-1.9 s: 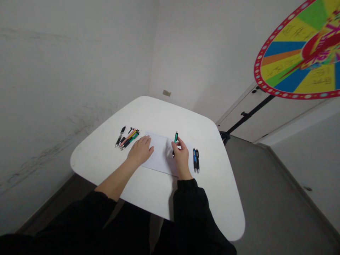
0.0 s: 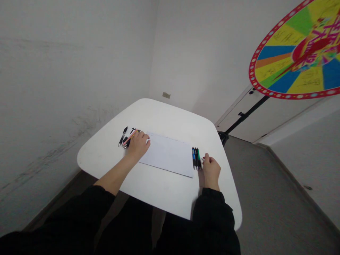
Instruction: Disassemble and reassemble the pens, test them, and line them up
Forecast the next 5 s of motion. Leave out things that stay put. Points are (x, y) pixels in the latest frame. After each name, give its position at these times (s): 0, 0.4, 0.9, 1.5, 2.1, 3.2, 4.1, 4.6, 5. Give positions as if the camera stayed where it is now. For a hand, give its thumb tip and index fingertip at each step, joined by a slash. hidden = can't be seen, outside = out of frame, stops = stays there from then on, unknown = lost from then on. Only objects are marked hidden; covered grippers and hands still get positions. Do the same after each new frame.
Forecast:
black pen (barrel): hidden hidden hidden (139, 146) (141, 152) (148, 154) stops
left hand: (148, 140)/(149, 139) (133, 138)/(132, 137) (134, 138)/(132, 138) (144, 148)/(141, 146) (146, 156)/(145, 152) (147, 153)/(144, 155) stops
right hand: (207, 153)/(202, 160) (208, 154)/(203, 159) (208, 154)/(202, 159) (199, 152)/(195, 154) (154, 156)/(152, 156) (161, 154)/(159, 159) (162, 155)/(160, 162) (161, 155)/(159, 157) (160, 156)/(159, 153)

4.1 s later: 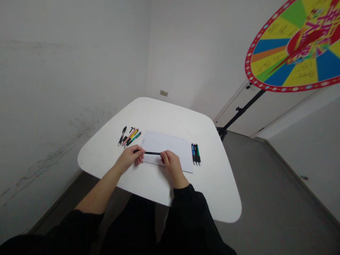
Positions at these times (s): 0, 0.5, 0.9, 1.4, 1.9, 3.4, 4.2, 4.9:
left hand: (147, 151)/(143, 154) (147, 150)/(143, 153) (147, 150)/(143, 153) (147, 150)/(143, 153) (147, 150)/(143, 153) (145, 149)/(143, 151) (146, 149)/(143, 152) (147, 161)/(158, 156)
right hand: (162, 152)/(160, 160) (161, 153)/(159, 154) (161, 154)/(159, 151) (162, 152)/(160, 155) (163, 152)/(161, 154) (164, 153)/(162, 153) (161, 154)/(161, 152) (158, 156)/(157, 155)

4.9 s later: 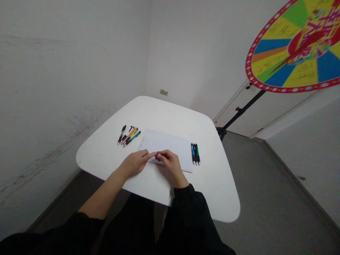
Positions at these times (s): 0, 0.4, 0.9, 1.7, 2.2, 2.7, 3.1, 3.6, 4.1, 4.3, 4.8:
silver pen tip cone: (158, 155) (158, 155) (159, 154) (162, 151) (159, 147) (152, 145) stops
right hand: (158, 155)/(157, 154) (157, 155)/(156, 153) (159, 154)/(156, 154) (164, 152)/(162, 151) (160, 147)/(159, 147) (153, 145)/(151, 145) (153, 146)/(152, 146) (153, 146)/(152, 146) (158, 144)/(156, 145) (164, 146)/(159, 148) (157, 150)/(156, 151)

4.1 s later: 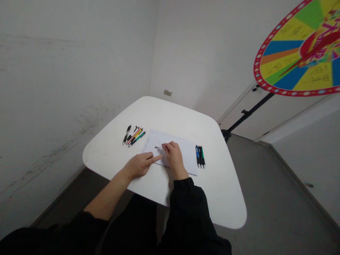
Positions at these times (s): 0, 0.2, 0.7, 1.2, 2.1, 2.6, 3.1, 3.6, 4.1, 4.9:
thin black ink refill: hidden hidden hidden hidden hidden hidden hidden (159, 150) (166, 148) (170, 151)
left hand: (149, 162)/(162, 157) (148, 159)/(160, 152) (149, 158)/(159, 151) (150, 156)/(158, 150) (146, 151)/(149, 147) (147, 151)/(149, 147) (148, 152)/(151, 149) (151, 155)/(153, 152) stops
right hand: (163, 146)/(161, 146) (169, 147)/(164, 149) (162, 152)/(161, 152) (167, 149)/(166, 149) (162, 150)/(161, 151) (162, 150)/(161, 151) (162, 148)/(160, 148) (159, 150)/(158, 151) (174, 146)/(173, 147) (171, 154)/(168, 154)

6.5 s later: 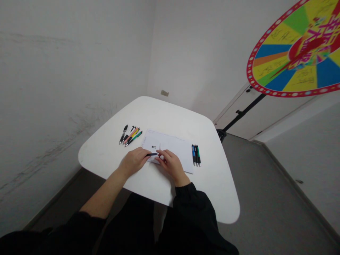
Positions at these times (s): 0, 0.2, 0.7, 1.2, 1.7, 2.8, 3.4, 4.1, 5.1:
black pen (barrel): (150, 154) (152, 156) (151, 150) (151, 152) (166, 144) (169, 150) (169, 150) (165, 144) (147, 148)
left hand: (149, 156)/(151, 155) (150, 158)/(151, 156) (148, 151)/(147, 148) (148, 151)/(148, 148) (145, 147)/(145, 144) stops
right hand: (157, 158)/(155, 152) (158, 157)/(155, 156) (162, 155)/(160, 153) (158, 158)/(157, 157) (165, 154)/(165, 155) (169, 158)/(171, 161) (168, 157)/(171, 160) (169, 152)/(169, 154) (169, 153)/(163, 150)

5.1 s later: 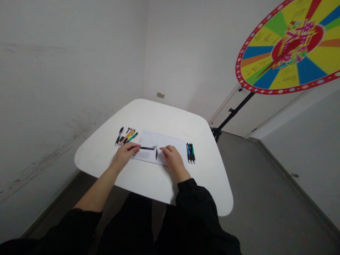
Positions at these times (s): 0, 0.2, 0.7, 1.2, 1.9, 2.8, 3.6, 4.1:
thin black ink refill: (157, 152) (156, 153) (160, 157) (165, 149) (166, 151) (166, 151) (165, 151) (161, 151)
right hand: (164, 152)/(159, 149) (159, 156)/(155, 156) (162, 158)/(162, 159) (169, 150)/(168, 149) (170, 152)/(169, 151) (170, 152)/(168, 153) (169, 153)/(167, 153) (166, 154)/(166, 151)

